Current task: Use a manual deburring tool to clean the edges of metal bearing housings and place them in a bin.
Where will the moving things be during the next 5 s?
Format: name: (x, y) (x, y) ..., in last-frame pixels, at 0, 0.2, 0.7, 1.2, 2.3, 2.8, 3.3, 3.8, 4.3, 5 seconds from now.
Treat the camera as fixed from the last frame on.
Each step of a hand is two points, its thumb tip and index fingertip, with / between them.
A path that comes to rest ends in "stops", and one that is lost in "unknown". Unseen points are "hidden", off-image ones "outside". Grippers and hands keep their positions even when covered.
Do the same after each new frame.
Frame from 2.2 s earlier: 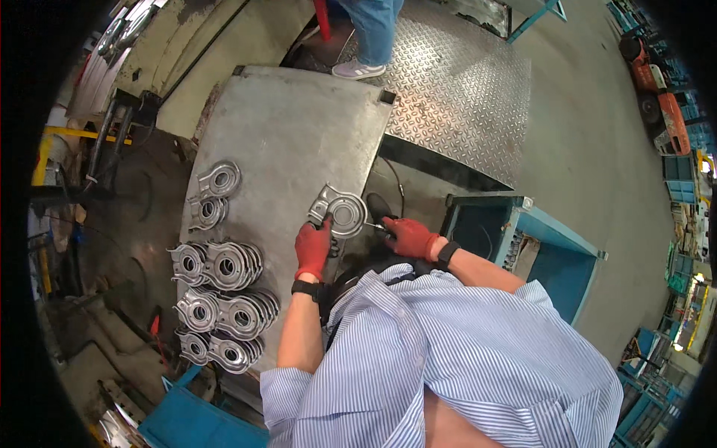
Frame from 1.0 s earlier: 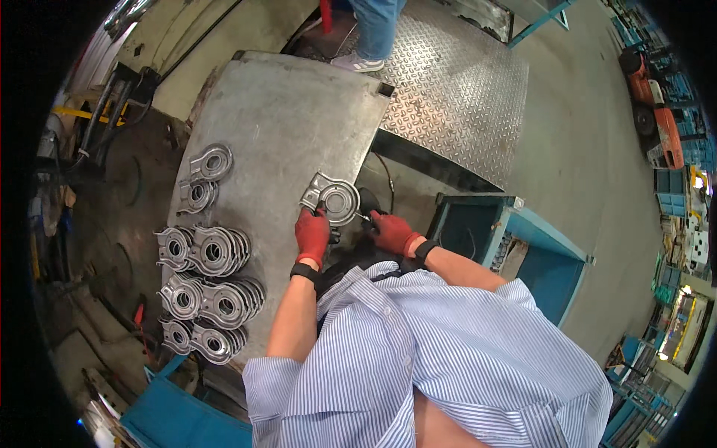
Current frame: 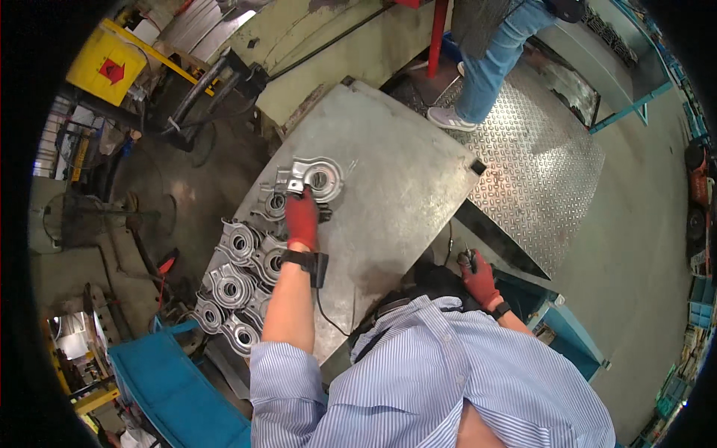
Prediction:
manual deburring tool: (467, 261) (478, 251) (474, 241) (471, 237) (465, 239) (467, 240) (476, 247) (479, 250) (482, 251) (508, 255)
metal bearing housing: (317, 179) (301, 176) (301, 176) (278, 188) (284, 197) (281, 193) (288, 183) (286, 183) stops
metal bearing housing: (304, 179) (304, 180) (304, 181) (281, 193) hidden hidden hidden hidden hidden hidden
left hand: (305, 188)/(304, 193) (302, 182)/(291, 191) (308, 183)/(318, 187) (295, 200)/(293, 201) (276, 220)/(277, 219) (273, 204)/(251, 209) (308, 174)/(260, 178) (307, 182)/(262, 171) (274, 39)/(225, 20) (279, 6)/outside
right hand: (463, 264)/(470, 251) (471, 255)/(478, 244) (467, 243)/(472, 235) (462, 241)/(467, 229) (459, 244)/(463, 234) (462, 242)/(465, 234) (469, 248)/(476, 240) (472, 255)/(484, 241) (476, 258)/(488, 246) (503, 261)/(509, 253)

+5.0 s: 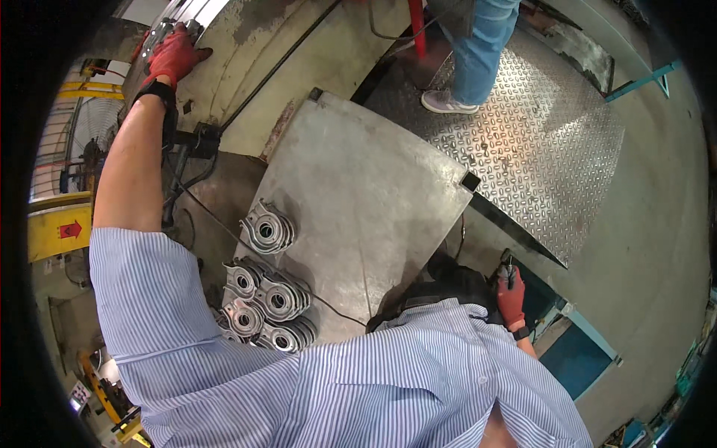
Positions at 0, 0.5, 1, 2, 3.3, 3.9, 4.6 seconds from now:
manual deburring tool: (507, 270) (499, 265) (482, 266) (467, 285) (396, 320) stops
metal bearing housing: (168, 34) (166, 90) (331, 247) (358, 248) (365, 295) stops
metal bearing housing: hidden hidden (326, 261) (352, 268) stops
left hand: (201, 50)/(184, 26) (176, 94)/(160, 81) (318, 259)/(323, 248) (347, 259)/(339, 259) (361, 306)/(343, 303) stops
right hand: (501, 276)/(510, 267) (492, 270)/(498, 257) (474, 272)/(482, 258) (457, 292)/(466, 274) (395, 331)/(399, 318) stops

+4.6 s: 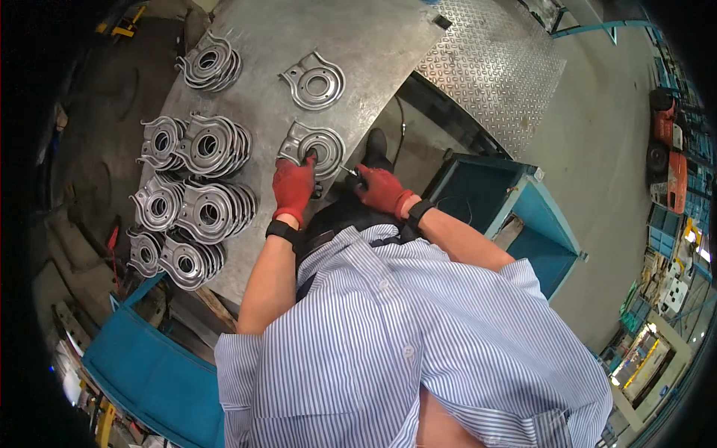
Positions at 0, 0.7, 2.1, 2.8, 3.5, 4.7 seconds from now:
manual deburring tool: (357, 176) (351, 174) (420, 139) (425, 146) (376, 151) (369, 152)
metal bearing housing: (316, 150) (314, 149) (203, 154) (201, 145) stops
metal bearing housing: (315, 83) (315, 83) (315, 83) (312, 89) (332, 123) (332, 122)
left hand: (313, 157)/(289, 162) (312, 156)/(290, 159) (191, 164)/(177, 180) (300, 100)/(282, 103) (332, 129)/(302, 135) (329, 128)/(304, 133)
right hand: (356, 188)/(359, 169) (352, 189)/(356, 172) (412, 145)/(423, 127) (418, 153)/(426, 138) (378, 165)/(380, 148) (373, 170)/(374, 151)

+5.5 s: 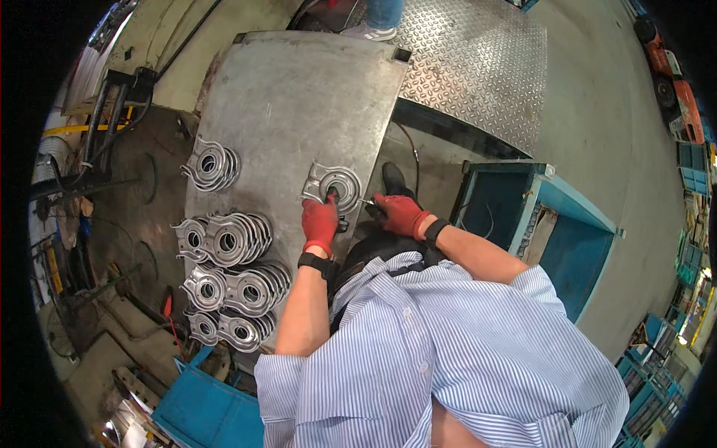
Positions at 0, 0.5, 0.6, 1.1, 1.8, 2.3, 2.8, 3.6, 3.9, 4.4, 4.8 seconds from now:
manual deburring tool: (373, 206) (378, 202) (379, 199) (418, 178) (432, 175) (417, 178) (449, 161) (496, 174) (488, 162) (470, 142) (472, 151)
metal bearing housing: (335, 187) (340, 184) (339, 185) (268, 221) (201, 291) stops
metal bearing housing: hidden hidden hidden hidden hidden hidden hidden hidden hidden (266, 123) (297, 146)
metal bearing housing: hidden hidden hidden hidden hidden hidden hidden hidden hidden (265, 132) (296, 155)
left hand: (333, 193)/(313, 198) (340, 190)/(316, 198) (339, 191)/(317, 200) (266, 228)/(253, 236) (200, 295)/(188, 303) (163, 281)/(148, 291) (110, 45)/(94, 62) unknown
right hand: (380, 219)/(376, 200) (380, 213)/(379, 196) (383, 209)/(383, 192) (410, 186)/(414, 169) (423, 183)/(424, 166) (412, 188)/(419, 172) (444, 165)/(448, 153) (486, 173)/(494, 169) (478, 163)/(483, 159) (463, 149)/(465, 136) (462, 162)/(465, 144)

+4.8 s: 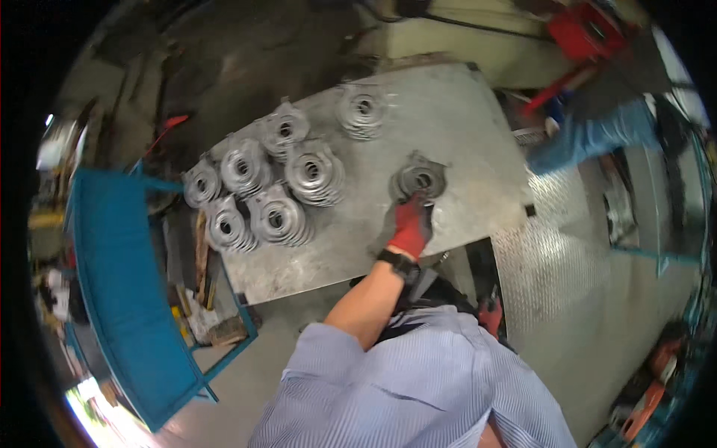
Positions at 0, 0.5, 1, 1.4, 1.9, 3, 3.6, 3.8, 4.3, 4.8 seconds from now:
manual deburring tool: (491, 301) (470, 304) (452, 312) (411, 293) (392, 284) (390, 278) stops
metal bearing housing: (421, 179) (427, 191) (426, 191) (387, 240) (380, 243) (382, 244) (379, 243) stops
metal bearing housing: (418, 186) (427, 198) stops
left hand: (430, 203)/(426, 196) (410, 197)/(392, 189) (412, 190)/(401, 185) (372, 244)/(360, 240) (377, 245)/(358, 230) (377, 245)/(368, 232) (376, 242)/(361, 229) (375, 242)/(364, 228) (374, 240)/(368, 227) (376, 237)/(362, 232)
right hand: (479, 301)/(492, 293) (461, 306)/(472, 302) (443, 311)/(456, 307) (403, 301)/(418, 292) (387, 297)/(397, 284) (383, 290)/(394, 282) stops

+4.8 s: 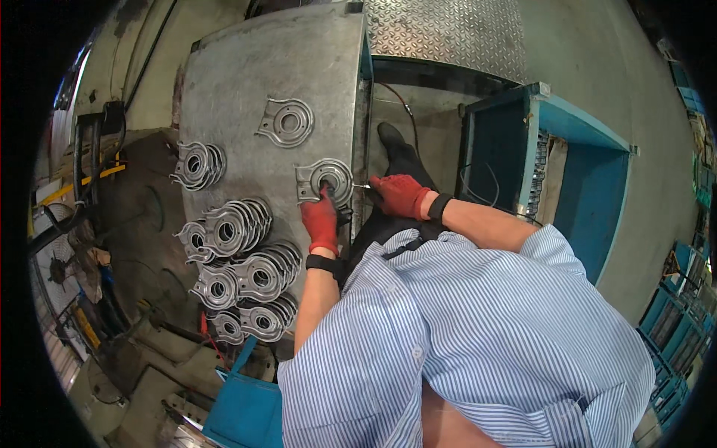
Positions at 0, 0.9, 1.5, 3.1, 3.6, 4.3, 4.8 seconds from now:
manual deburring tool: (370, 187) (367, 183) (367, 183) (411, 122) (419, 123) (381, 156) (379, 154)
metal bearing housing: (327, 181) (327, 182) (327, 182) (245, 286) stops
metal bearing housing: (287, 122) (287, 122) (287, 122) (287, 122) (288, 125) (332, 153) (333, 152)
left hand: (322, 184)/(317, 195) (322, 187)/(316, 191) (324, 188)/(317, 188) (248, 249)/(243, 257) (288, 140)/(274, 147) (333, 161)/(321, 179) (336, 158)/(320, 166)
right hand: (384, 204)/(377, 183) (378, 198)/(374, 184) (379, 200)/(372, 182) (410, 133)/(408, 113) (415, 133)/(417, 115) (387, 167)/(387, 154) (387, 170)/(381, 149)

